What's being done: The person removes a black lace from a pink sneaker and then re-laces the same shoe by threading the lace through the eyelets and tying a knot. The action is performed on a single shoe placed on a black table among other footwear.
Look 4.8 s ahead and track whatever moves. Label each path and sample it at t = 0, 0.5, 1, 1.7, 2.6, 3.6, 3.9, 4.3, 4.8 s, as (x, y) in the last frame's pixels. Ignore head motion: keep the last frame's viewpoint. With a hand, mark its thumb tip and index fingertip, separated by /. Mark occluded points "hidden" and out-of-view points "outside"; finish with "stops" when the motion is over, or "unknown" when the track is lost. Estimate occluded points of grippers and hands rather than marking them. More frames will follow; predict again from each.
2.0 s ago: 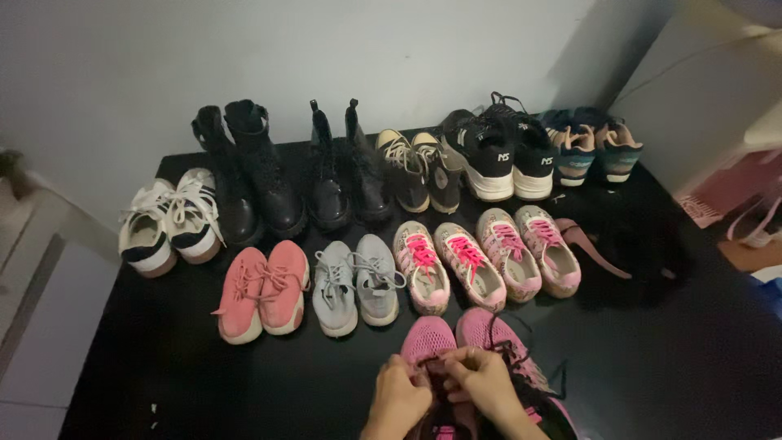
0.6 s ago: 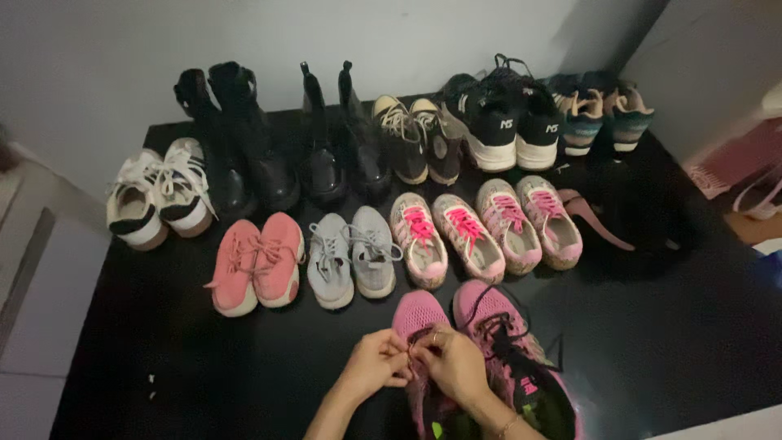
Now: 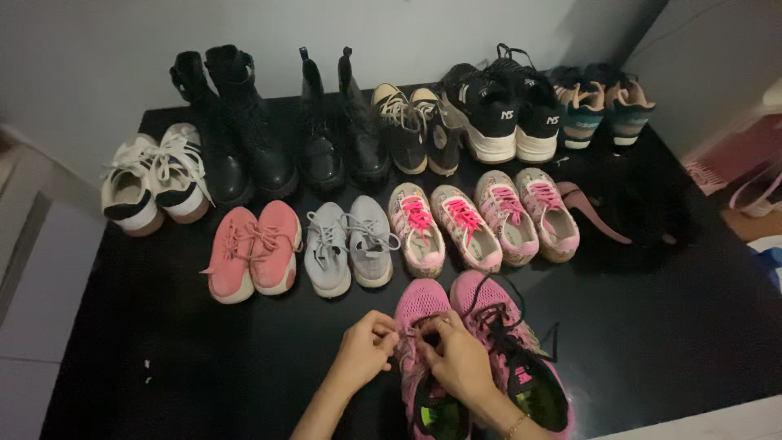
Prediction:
black shoelace: (415, 328) (419, 330) (400, 332) (374, 290) (426, 323) (483, 262) (472, 294) (467, 281) (434, 257)
left hand: (396, 339)/(395, 329) (409, 342)/(408, 334) (375, 323)/(374, 323) (291, 218)/(297, 216) (407, 278)/(401, 272) (431, 354)/(411, 304) (421, 356)/(408, 304) (414, 352)/(407, 300) (444, 252)/(449, 264)
right hand: (419, 348)/(424, 336) (419, 346)/(423, 336) (415, 351)/(411, 323) (403, 328)/(398, 297) (428, 294)/(428, 270) (735, 36)/(639, 90) (774, 50)/(700, 88) (640, 174)/(623, 197) (471, 243)/(455, 234)

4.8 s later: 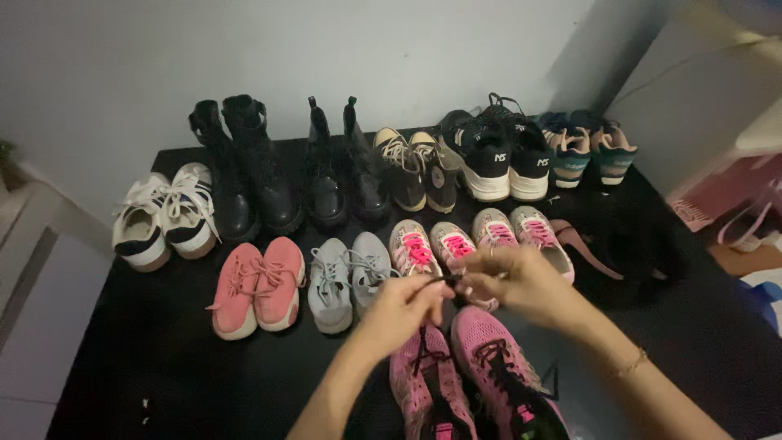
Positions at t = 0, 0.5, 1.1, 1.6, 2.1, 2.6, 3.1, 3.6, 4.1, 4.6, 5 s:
black shoelace: (434, 293) (434, 329) (444, 324) (412, 323) (412, 319) (414, 318) (414, 318) (414, 315) (417, 316) (417, 317) (403, 363)
left hand: (443, 289)/(447, 300) (430, 362)/(425, 361) (417, 369)/(415, 359) (432, 388)/(437, 370) (436, 382)/(436, 366) (435, 376)/(431, 369) (442, 382)/(440, 364) (437, 372)/(434, 368) (442, 385)/(439, 372) (431, 376)/(432, 361) (385, 387)/(383, 380)
right hand: (468, 280)/(453, 272) (454, 352)/(454, 345) (460, 365)/(462, 370) (455, 366)/(471, 365) (451, 366)/(458, 367) (445, 364)/(454, 357) (451, 366)/(455, 358) (452, 364)/(459, 363) (447, 367)/(459, 367) (434, 372)/(439, 334) (443, 375)/(439, 338)

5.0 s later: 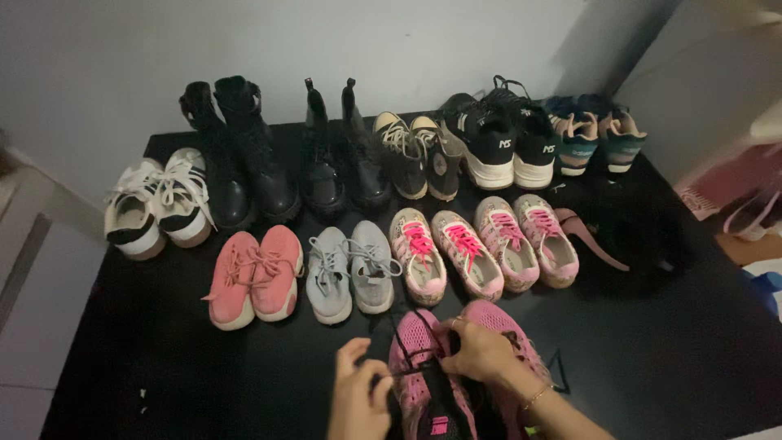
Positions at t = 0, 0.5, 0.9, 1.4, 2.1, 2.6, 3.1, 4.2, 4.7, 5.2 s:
black shoelace: (406, 354) (415, 368) (423, 349) (425, 354) (415, 361) (410, 368) (433, 356) (427, 376) (434, 360) (440, 366)
left hand: (387, 378)/(384, 371) (316, 380)/(322, 374) (423, 397)/(407, 366) (422, 388)/(407, 363) (391, 377)/(390, 375) (349, 404)/(348, 405) (438, 400)/(398, 364) (419, 422)/(405, 408) (424, 430)/(390, 399) outside
right hand: (446, 366)/(441, 328) (448, 360)/(440, 323) (438, 364)/(437, 311) (438, 358)/(442, 314) (440, 383)/(428, 327) (442, 383)/(430, 328) (462, 370)/(454, 338) (445, 398)/(431, 372) outside outside/(474, 422)

